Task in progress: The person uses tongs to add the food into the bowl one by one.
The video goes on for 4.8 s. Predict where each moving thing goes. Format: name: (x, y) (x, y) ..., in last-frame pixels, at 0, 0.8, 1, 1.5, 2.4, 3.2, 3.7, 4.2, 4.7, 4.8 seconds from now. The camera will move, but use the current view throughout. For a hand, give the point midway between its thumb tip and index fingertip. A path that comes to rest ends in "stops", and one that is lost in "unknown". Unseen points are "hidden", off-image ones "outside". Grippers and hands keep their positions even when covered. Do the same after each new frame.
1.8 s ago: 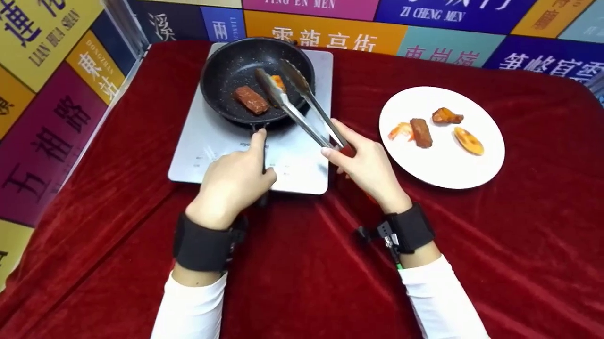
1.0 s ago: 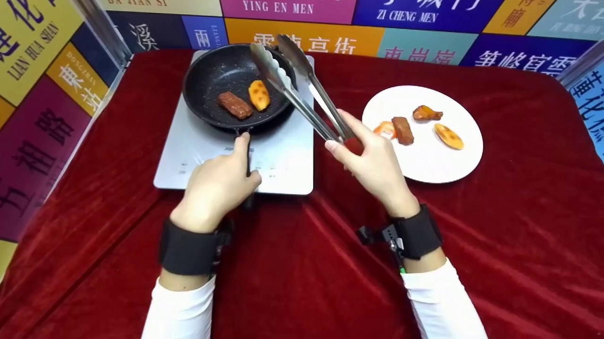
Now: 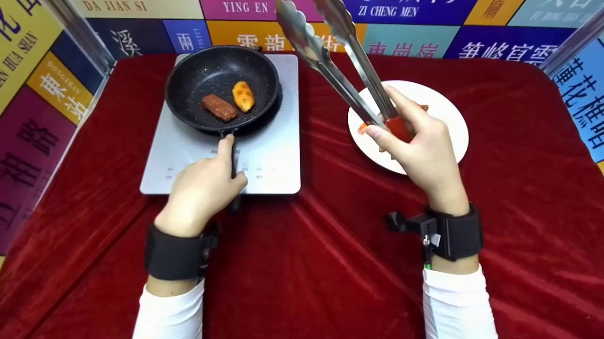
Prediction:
metal tongs with red handles: (363, 89) (418, 84) (431, 83) (451, 99) (450, 132) (432, 138) (433, 139) (431, 140) (437, 133) (438, 131)
right hand: (377, 106) (432, 100) (446, 100) (466, 116) (457, 142) (441, 147) (443, 148) (441, 150) (448, 143) (448, 141)

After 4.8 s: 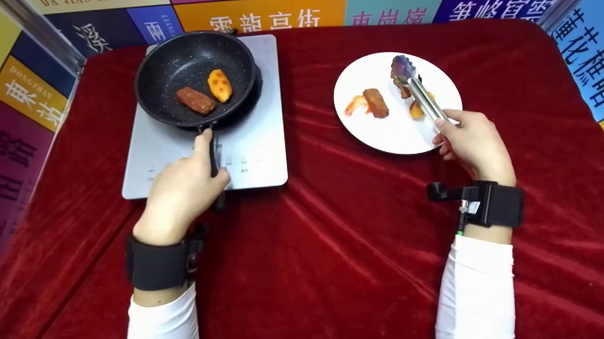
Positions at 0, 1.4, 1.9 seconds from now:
metal tongs with red handles: (428, 105) (389, 81) (369, 75)
brown chicken drumette: (401, 85) (357, 54) (328, 44)
right hand: (440, 114) (399, 96) (379, 91)

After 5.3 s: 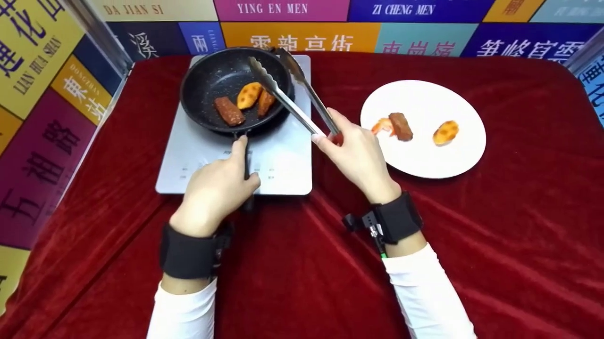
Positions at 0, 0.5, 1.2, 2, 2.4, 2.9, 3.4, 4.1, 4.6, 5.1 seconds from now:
metal tongs with red handles: (308, 111) (313, 108) (321, 98) (343, 86) (354, 98) (399, 115) (414, 122) (435, 125) (451, 130) (456, 134)
right hand: (325, 120) (332, 115) (338, 114) (359, 104) (375, 116) (418, 131) (435, 134) (452, 137) (464, 142) (473, 146)

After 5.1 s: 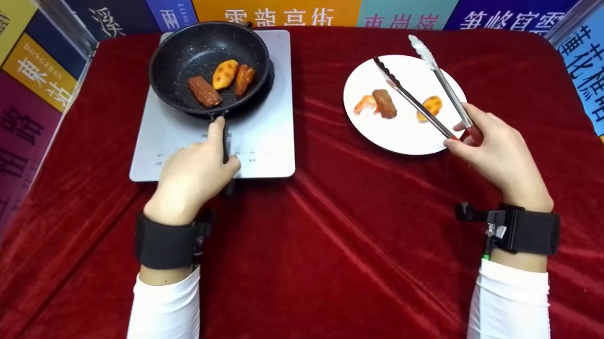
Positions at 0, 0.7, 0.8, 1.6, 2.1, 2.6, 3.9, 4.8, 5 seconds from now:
metal tongs with red handles: (439, 108) (445, 119) (446, 122) (443, 138) (438, 136) (434, 127) (443, 119) (446, 102) (446, 98)
brown rectangular rib piece: (384, 104) (384, 104) (384, 104) (390, 100) (391, 100) (395, 95) (407, 80) (410, 48) (411, 44)
right hand: (456, 120) (457, 135) (456, 137) (454, 151) (448, 149) (444, 149) (453, 142) (454, 123) (453, 120)

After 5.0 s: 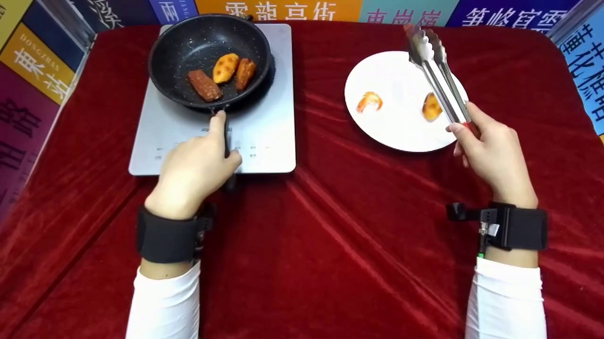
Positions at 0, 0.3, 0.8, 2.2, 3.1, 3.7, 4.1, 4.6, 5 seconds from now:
metal tongs with red handles: (447, 95) (446, 94) (437, 102) (437, 115) (438, 125) (424, 105) (432, 89) (411, 101) (412, 106)
brown rectangular rib piece: (413, 40) (365, 96) (365, 96) (365, 96) (357, 95) (356, 80) (366, 70) (369, 64) (370, 63)
right hand: (454, 117) (458, 109) (448, 118) (454, 124) (453, 126) (440, 109) (440, 92) (430, 116) (429, 117)

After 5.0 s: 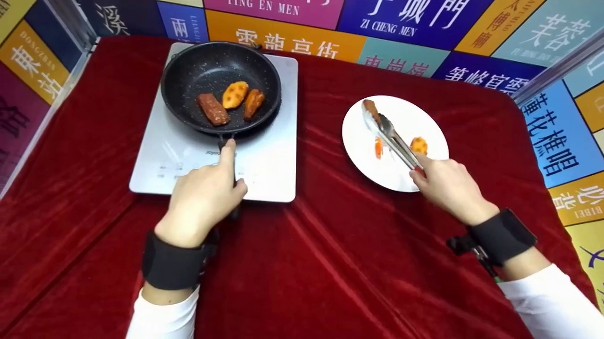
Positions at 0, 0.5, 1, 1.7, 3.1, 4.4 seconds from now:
metal tongs with red handles: (404, 153) (407, 159) (411, 150) (343, 112) (294, 115) (343, 123)
brown rectangular rib piece: (372, 111) (382, 111) (384, 94) (299, 45) (235, 76) (235, 76)
right hand: (418, 165) (417, 171) (423, 162) (359, 127) (314, 123) (362, 137)

